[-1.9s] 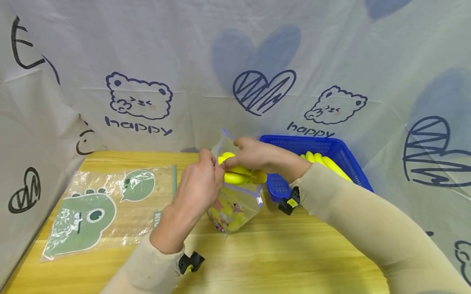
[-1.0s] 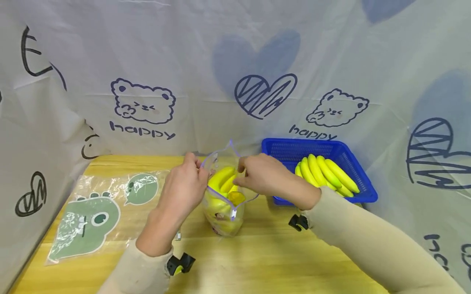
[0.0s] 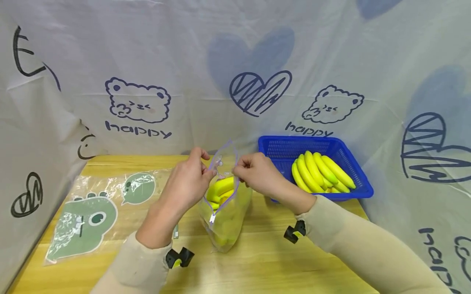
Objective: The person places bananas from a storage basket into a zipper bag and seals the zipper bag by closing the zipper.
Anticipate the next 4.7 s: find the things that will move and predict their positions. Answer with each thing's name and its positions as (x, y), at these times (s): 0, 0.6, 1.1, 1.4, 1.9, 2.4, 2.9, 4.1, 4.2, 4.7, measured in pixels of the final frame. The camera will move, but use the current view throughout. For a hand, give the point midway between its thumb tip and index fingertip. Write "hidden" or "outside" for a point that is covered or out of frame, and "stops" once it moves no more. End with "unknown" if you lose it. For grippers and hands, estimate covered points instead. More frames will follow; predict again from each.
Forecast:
cartoon-print bag with purple zipper: (224, 203) (221, 200) (221, 201) (221, 198) (220, 190) (223, 192) stops
left hand: (211, 164) (208, 163) (211, 166) (208, 173) (181, 183) (182, 176) (176, 175) (177, 169) stops
right hand: (235, 174) (232, 168) (231, 147) (236, 147) (254, 153) (262, 163) (263, 167) (258, 163) (251, 162) (199, 159)

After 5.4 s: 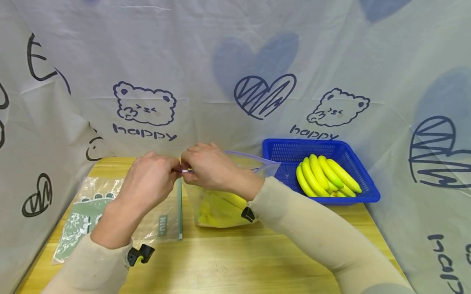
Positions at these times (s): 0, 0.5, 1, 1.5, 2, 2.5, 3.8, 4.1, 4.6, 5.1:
cartoon-print bag with purple zipper: (227, 196) (227, 196) (226, 196) (227, 196) (226, 196) (225, 195) (218, 194) (218, 194) (222, 183) (229, 173)
bunch of yellow bananas: (224, 206) (226, 206) (226, 206) (226, 207) (227, 205) (225, 203) (219, 200) (219, 200) (223, 190) (228, 177)
left hand: (181, 174) (182, 175) (186, 174) (186, 177) (183, 176) (180, 175) (171, 174) (171, 172) (178, 158) (184, 171)
right hand: (189, 171) (195, 173) (200, 173) (202, 175) (210, 174) (217, 173) (252, 165) (263, 164) (264, 153) (269, 158)

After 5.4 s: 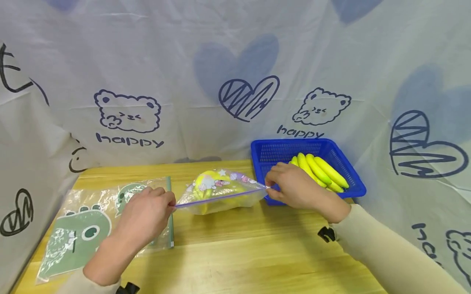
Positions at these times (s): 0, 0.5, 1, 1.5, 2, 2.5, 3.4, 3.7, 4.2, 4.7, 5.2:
cartoon-print bag with purple zipper: (219, 192) (223, 203) (225, 205) (224, 213) (222, 213) (224, 189) (223, 183) stops
bunch of yellow bananas: (217, 192) (222, 198) (225, 201) (222, 209) (222, 209) (224, 183) (222, 177) stops
left hand: (175, 205) (181, 217) (183, 234) (193, 233) (212, 216) (209, 194) (210, 191) (209, 192) (201, 193) (180, 201) (173, 205)
right hand: (265, 187) (263, 207) (265, 215) (262, 227) (234, 213) (236, 187) (231, 184) (228, 188) (226, 187) (220, 191) (218, 193)

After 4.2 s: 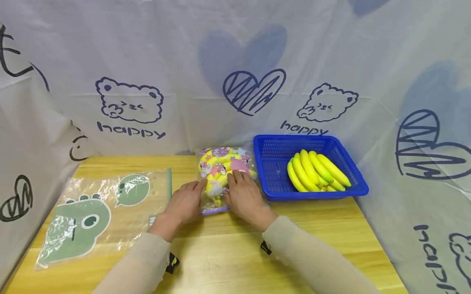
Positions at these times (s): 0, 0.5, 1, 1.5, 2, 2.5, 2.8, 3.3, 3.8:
green dinosaur zipper bag: (108, 215) (108, 215) (108, 215) (105, 215) (125, 212) (184, 217) (193, 206) (191, 217) (199, 211)
left hand: (202, 187) (181, 195) (173, 198) (166, 201) (173, 194) (186, 188) (165, 187) (176, 186) (178, 186)
right hand: (227, 181) (221, 185) (219, 188) (220, 188) (211, 184) (216, 184) (237, 167) (225, 181) (248, 177)

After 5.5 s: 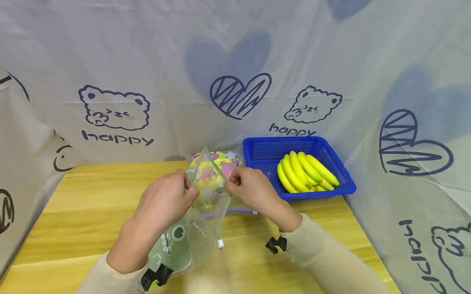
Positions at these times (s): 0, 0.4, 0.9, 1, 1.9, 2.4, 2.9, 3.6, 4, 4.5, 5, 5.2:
green dinosaur zipper bag: (192, 220) (186, 221) (184, 222) (184, 221) (182, 224) (182, 224) (180, 224) (178, 223) stops
bunch of yellow bananas: (294, 172) (294, 172) (294, 172) (294, 172) (284, 174) (281, 172) (279, 175) (281, 169) (280, 173) (280, 172) (279, 171) (277, 162)
left hand: (189, 189) (187, 188) (183, 189) (184, 189) (184, 192) (184, 191) (182, 191) (179, 192) (180, 194) stops
right hand: (229, 183) (248, 174) (285, 171) (288, 171) (284, 175) (286, 164) (276, 169) (274, 174) (281, 168) (280, 170) (277, 171) (276, 165)

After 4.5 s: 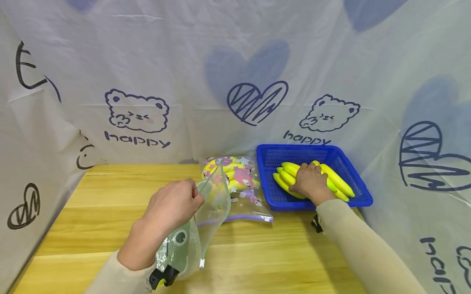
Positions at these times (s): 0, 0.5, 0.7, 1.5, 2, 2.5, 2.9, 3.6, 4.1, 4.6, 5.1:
green dinosaur zipper bag: (192, 226) (191, 227) (190, 227) (193, 225) (193, 228) (194, 226) (196, 221) (204, 212) (202, 207) (220, 204) (220, 208)
bunch of yellow bananas: (294, 180) (293, 178) (291, 169) (268, 180) (247, 202) (248, 211) (252, 199) (247, 191) (240, 191) (237, 193) (235, 197)
left hand: (196, 197) (194, 197) (195, 198) (195, 191) (198, 191) (207, 193) (221, 200) (231, 209) (231, 208) (225, 196) (220, 196)
right hand: (293, 177) (290, 178) (290, 172) (272, 183) (255, 203) (251, 211) (246, 195) (246, 182) (242, 187) (232, 189) (231, 189)

